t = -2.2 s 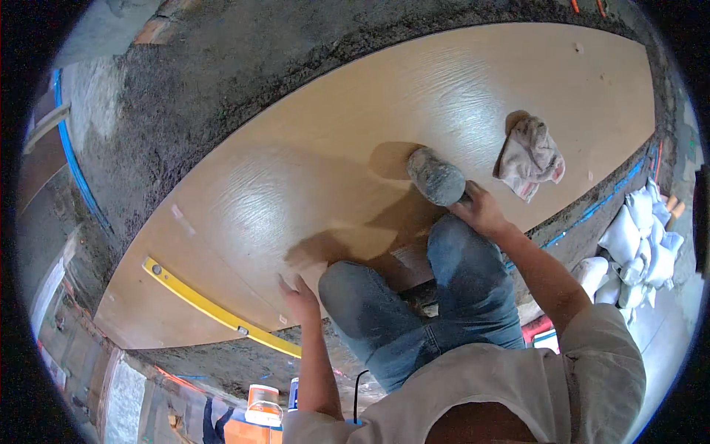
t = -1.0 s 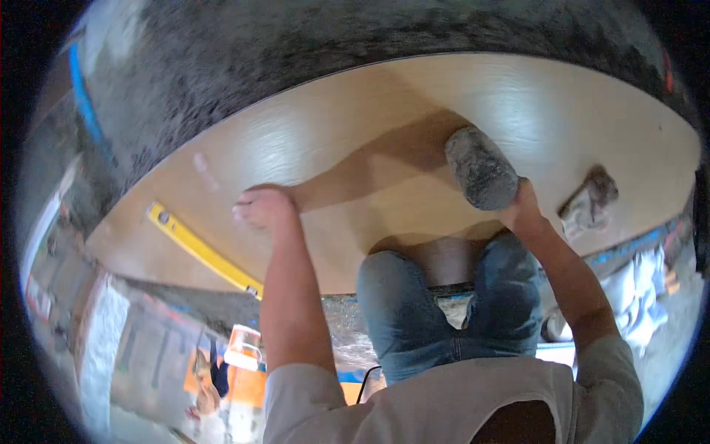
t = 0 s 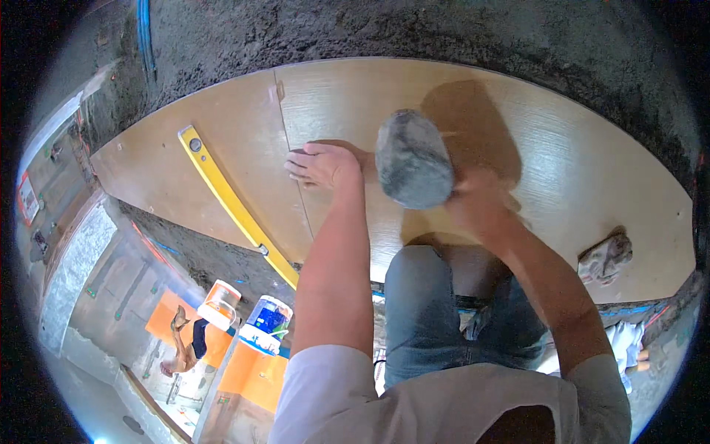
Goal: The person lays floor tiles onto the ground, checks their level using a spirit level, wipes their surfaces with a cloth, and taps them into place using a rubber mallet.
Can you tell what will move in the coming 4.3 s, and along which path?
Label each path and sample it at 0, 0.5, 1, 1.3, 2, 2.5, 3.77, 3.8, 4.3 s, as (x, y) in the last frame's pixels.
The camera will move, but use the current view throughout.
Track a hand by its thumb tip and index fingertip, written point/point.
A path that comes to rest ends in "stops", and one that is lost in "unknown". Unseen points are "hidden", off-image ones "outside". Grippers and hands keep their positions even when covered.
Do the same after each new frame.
rubber mallet with wooden handle: (419, 162) (454, 157) (506, 236) (506, 236) (506, 236) (506, 236) (495, 224) (495, 219) (439, 247)
left hand: (306, 147)/(289, 157) (307, 141)/(290, 152) (364, 238)/(351, 218) (274, 392)/(255, 378) (394, 434)/outside (395, 406)/(350, 433) (334, 200)/(310, 211) (334, 200)/(310, 211) (325, 206)/(307, 214)
right hand: (439, 180)/(444, 175) (465, 168)/(474, 162) (560, 302)/(565, 297) (548, 296)/(546, 297) (396, 443)/outside (389, 428)/(383, 426) (527, 213)/(546, 195) (521, 204)/(539, 186) (459, 215)/(471, 204)

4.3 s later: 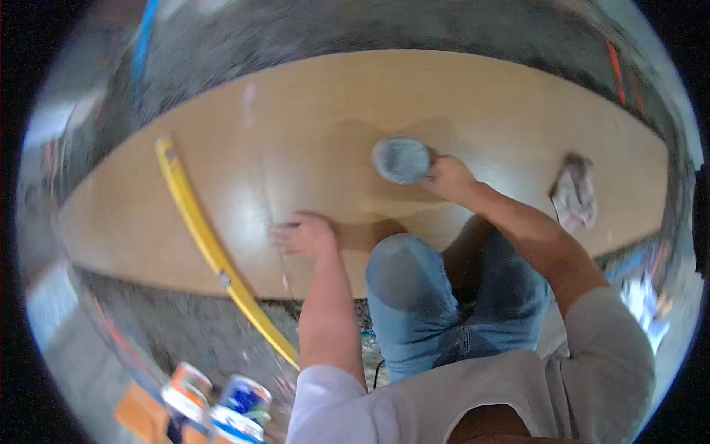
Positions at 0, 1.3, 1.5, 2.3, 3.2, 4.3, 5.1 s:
rubber mallet with wooden handle: (407, 162) (433, 162) (437, 161) (455, 169) (567, 285) (593, 244) (622, 174)
dirty whitish cloth: (575, 193) (246, 149) (196, 185) (216, 179) stops
left hand: (290, 217)/(271, 232) (296, 211)/(275, 224) (297, 210)/(275, 223) (280, 207)/(266, 210) (531, 245)/(549, 231) (555, 156)/(557, 134) (561, 160)/(566, 135)
right hand: (421, 182)/(429, 174) (249, 150)/(248, 134) (213, 171)/(211, 144) (451, 195)/(463, 189) (551, 294)/(541, 300) (584, 254)/(568, 251) (609, 178)/(595, 173)

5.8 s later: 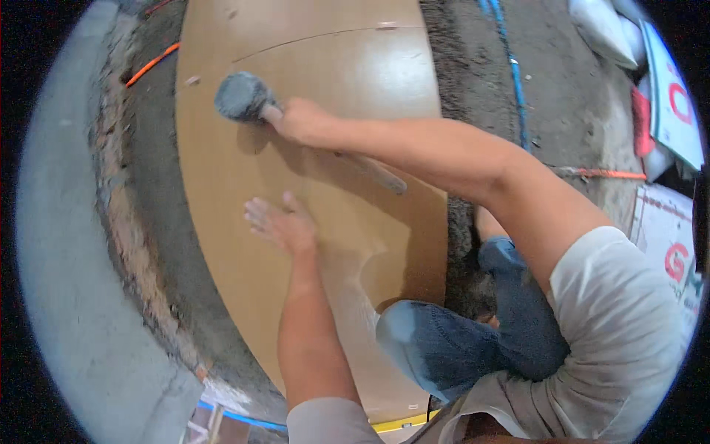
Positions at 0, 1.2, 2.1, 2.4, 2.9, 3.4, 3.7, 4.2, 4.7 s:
rubber mallet with wooden handle: (251, 102) (335, 145) (345, 141) (370, 255) (361, 271) (363, 283) (375, 263) stops
left hand: (288, 197)/(253, 200) (300, 237)/(271, 235) (383, 344)/(376, 347) (401, 375)/(399, 377) (385, 369)/(380, 376) (348, 312)/(326, 324) (345, 315)/(326, 323) (541, 421)/(524, 408) (564, 440)/(548, 429)
right hand: (272, 113)/(284, 126) (355, 152)/(360, 165) (361, 151)/(366, 151) (392, 259)/(389, 243) (378, 270)/(375, 253) (382, 277)/(373, 256) (508, 256)/(489, 227) (638, 345)/(635, 342) (668, 333)/(663, 316)

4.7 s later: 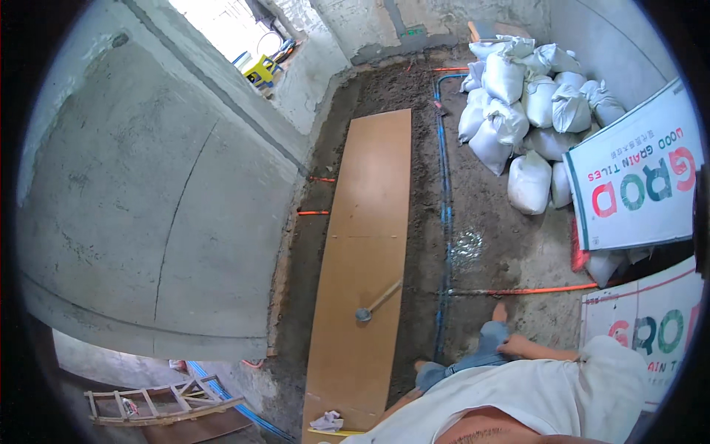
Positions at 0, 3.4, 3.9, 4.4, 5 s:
left hand: (413, 391)/(410, 388) (596, 250)/(593, 255) (561, 257)/(554, 264) (436, 104)/(425, 110) (348, 6)/(339, 7)

